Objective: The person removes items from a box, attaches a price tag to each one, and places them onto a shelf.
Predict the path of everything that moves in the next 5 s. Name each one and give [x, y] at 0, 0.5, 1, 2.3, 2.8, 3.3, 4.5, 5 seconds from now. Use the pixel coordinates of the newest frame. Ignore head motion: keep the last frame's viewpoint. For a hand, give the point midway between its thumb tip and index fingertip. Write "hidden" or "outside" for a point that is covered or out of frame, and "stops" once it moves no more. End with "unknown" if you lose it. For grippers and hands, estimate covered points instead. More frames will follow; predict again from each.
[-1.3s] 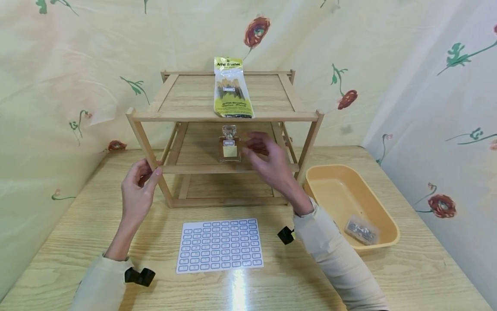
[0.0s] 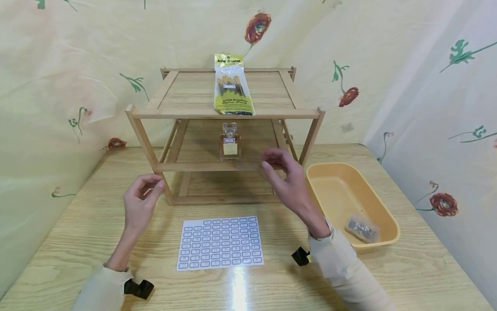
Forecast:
left hand: [170, 181] [199, 191] [218, 197] [258, 201] [275, 207] [288, 211] [303, 218] [314, 221]
right hand: [272, 159] [282, 168] [295, 174] [322, 185] [334, 189] [348, 196] [365, 207] [366, 211]

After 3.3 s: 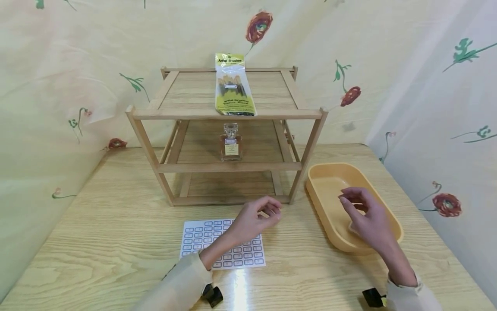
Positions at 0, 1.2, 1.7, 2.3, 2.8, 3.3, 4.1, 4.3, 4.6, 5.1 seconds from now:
left hand: [290, 213] [305, 219] [316, 222] [324, 223] [327, 222] [333, 223] [338, 222] stops
right hand: [350, 196] [367, 208] [369, 211] [368, 213] [369, 213] [368, 216] [366, 220] stops

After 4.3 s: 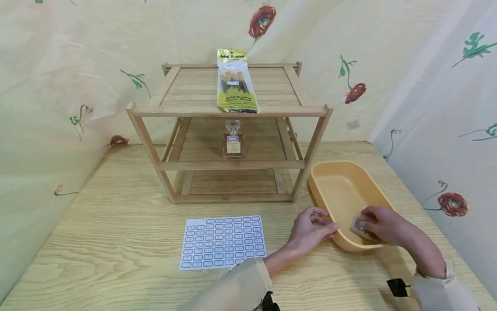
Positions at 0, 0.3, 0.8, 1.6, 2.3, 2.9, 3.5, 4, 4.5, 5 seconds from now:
small clear plastic box of metal pins: [367, 227] [367, 228] [366, 227] [363, 228] [361, 224] [359, 217] [352, 212] [342, 211] [333, 213] [323, 214]
left hand: [342, 221] [342, 221] [342, 221] [341, 221] [341, 221] [342, 221] [338, 224] [325, 220] [308, 214] [292, 211]
right hand: [371, 219] [370, 219] [368, 219] [363, 218] [362, 213] [364, 203] [358, 198] [348, 199] [337, 201] [327, 202]

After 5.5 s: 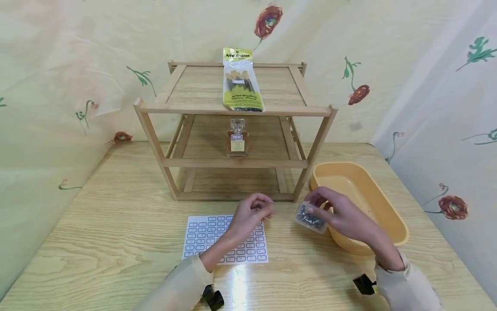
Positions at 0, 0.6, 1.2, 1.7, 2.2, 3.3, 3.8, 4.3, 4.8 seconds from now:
small clear plastic box of metal pins: [311, 218] [301, 224] [295, 224] [293, 223] [291, 222] stops
left hand: [281, 206] [264, 202] [248, 201] [243, 200] [243, 200] [242, 200] [241, 200] [238, 201] [227, 201]
right hand: [314, 207] [303, 213] [296, 214] [295, 214] [291, 213] [288, 212] [287, 212] [285, 213] [282, 211]

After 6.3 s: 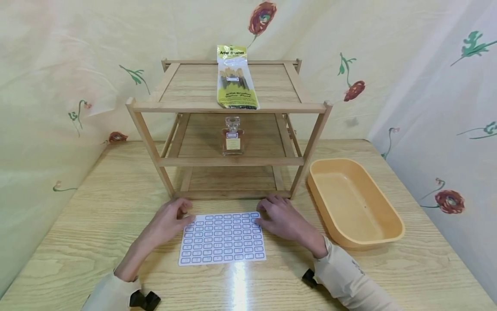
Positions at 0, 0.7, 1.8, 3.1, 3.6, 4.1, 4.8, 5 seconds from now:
left hand: [200, 213] [197, 218] [197, 219] [199, 213] [206, 212] [211, 207] stops
right hand: [265, 217] [264, 219] [264, 216] [265, 208] [266, 207] [267, 207] [268, 205] [269, 202]

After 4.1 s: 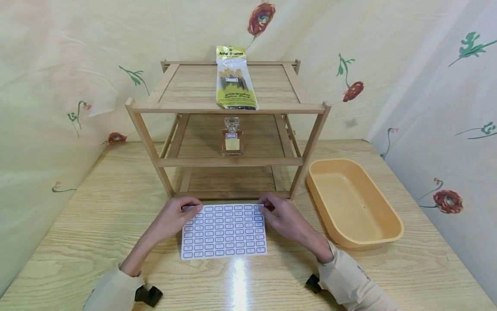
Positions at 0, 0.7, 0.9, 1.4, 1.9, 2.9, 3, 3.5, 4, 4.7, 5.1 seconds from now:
left hand: [210, 208] [211, 207] [212, 207] [214, 207] [216, 207] [216, 207] [216, 208] [218, 208] [219, 209] stops
right hand: [267, 208] [267, 205] [268, 202] [259, 204] [245, 211] [230, 214] stops

